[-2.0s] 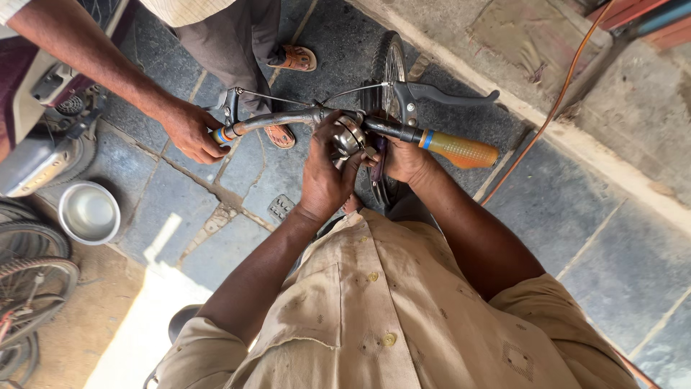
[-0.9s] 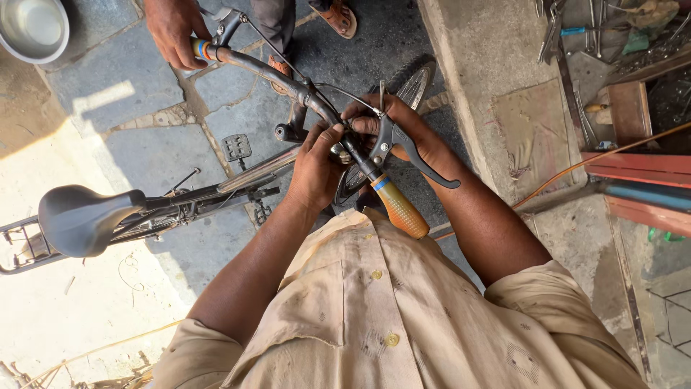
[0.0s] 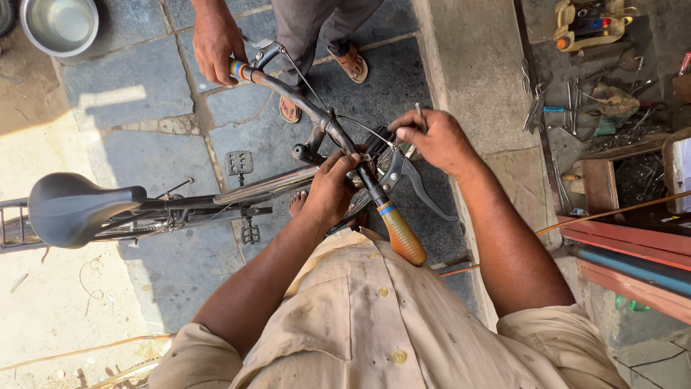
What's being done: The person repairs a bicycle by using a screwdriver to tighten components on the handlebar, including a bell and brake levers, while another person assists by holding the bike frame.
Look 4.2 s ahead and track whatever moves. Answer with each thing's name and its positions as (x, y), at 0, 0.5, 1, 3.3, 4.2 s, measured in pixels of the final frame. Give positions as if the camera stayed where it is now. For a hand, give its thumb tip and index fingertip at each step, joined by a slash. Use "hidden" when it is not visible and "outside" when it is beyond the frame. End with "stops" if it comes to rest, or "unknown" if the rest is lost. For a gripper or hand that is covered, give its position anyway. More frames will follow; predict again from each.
black bicycle with orange grips: (243, 194) (264, 187) (262, 214) (310, 202) (280, 222)
purple-handled screwdriver: (420, 119) (449, 164) (461, 281) (514, 228) (494, 264)
left hand: (354, 159)/(362, 152) (357, 158)/(367, 149) (339, 145)/(351, 141) (405, 127)/(402, 141) (367, 194)/(361, 174)
right hand: (395, 138)/(389, 133) (441, 167)/(440, 162) (458, 288)/(457, 281) (513, 233)/(507, 227) (497, 270)/(494, 267)

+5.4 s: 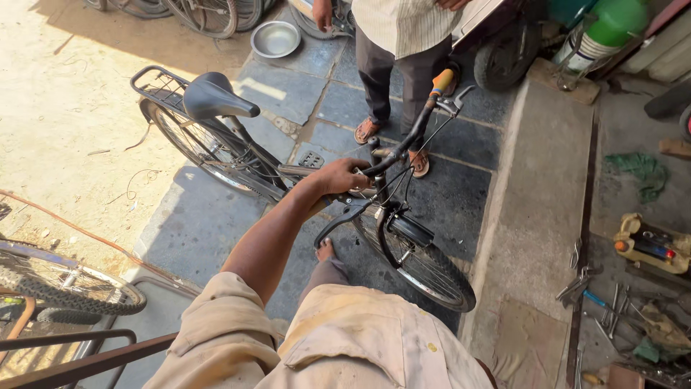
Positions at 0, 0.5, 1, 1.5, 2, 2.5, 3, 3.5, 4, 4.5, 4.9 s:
black bicycle with orange grips: (289, 172) (277, 171) (277, 169) (281, 171) (287, 169) (290, 169) (290, 168) (285, 165) (286, 154) (273, 152) (265, 151)
purple-handled screwdriver: hidden hidden hidden (456, 322) (457, 316) (459, 313) (464, 303) (428, 252) (401, 212) (353, 186) (352, 185)
left hand: (367, 185)/(371, 172) (357, 176)/(360, 162) (355, 173)/(358, 160) (357, 177)/(359, 165) (363, 179)/(366, 169) (362, 178)/(365, 166) (365, 178)/(368, 170) (367, 184)/(367, 178) (352, 176)/(361, 178) stops
right hand: (443, 328)/(445, 335) (450, 313)/(450, 320) (453, 317)/(453, 324) (455, 308)/(454, 314) (438, 306)/(436, 311) (461, 301)/(457, 306) (458, 295)/(450, 298) (421, 251)/(420, 252) (382, 203)/(386, 201) (350, 186)/(353, 179) (347, 189)/(354, 186)

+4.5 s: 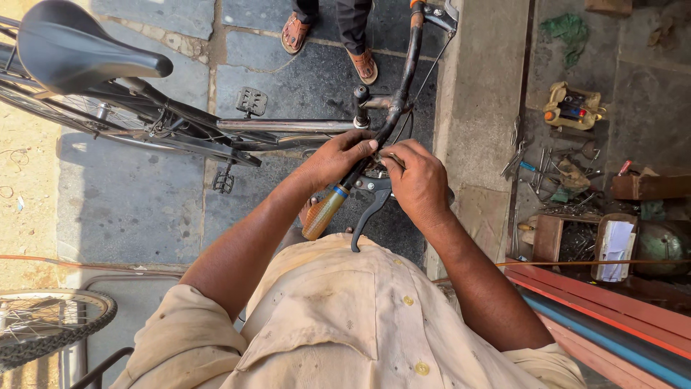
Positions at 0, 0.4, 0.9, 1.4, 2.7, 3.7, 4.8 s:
black bicycle with orange grips: (257, 126) (244, 126) (239, 144) (246, 148) stops
right hand: (384, 158)/(386, 150) (379, 161)/(387, 157) (379, 167)/(387, 162) (375, 167)/(384, 165) (381, 171)/(387, 164) (380, 171)/(388, 165) (382, 169)/(386, 157)

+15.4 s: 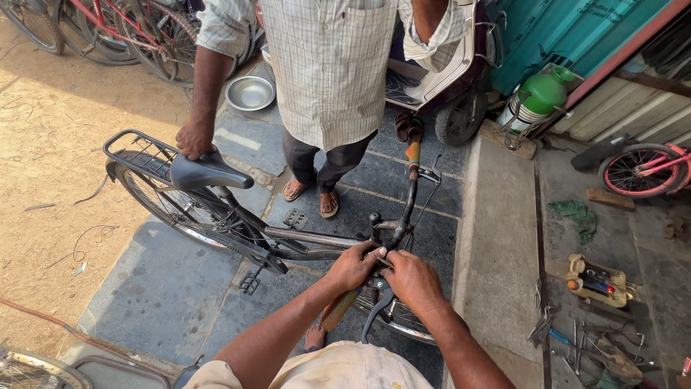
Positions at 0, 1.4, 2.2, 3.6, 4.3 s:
purple-handled screwdriver: (385, 263) (383, 264) (383, 263) (531, 264) (421, 226)
left hand: (384, 249)/(378, 248) (384, 249)/(378, 251) (383, 249)/(376, 252) (386, 255)/(375, 244) (383, 264)/(367, 247)
right hand: (384, 271)/(391, 266) (383, 270)/(389, 265) (383, 271)/(389, 264) (530, 272)/(530, 238) (428, 248)/(424, 222)

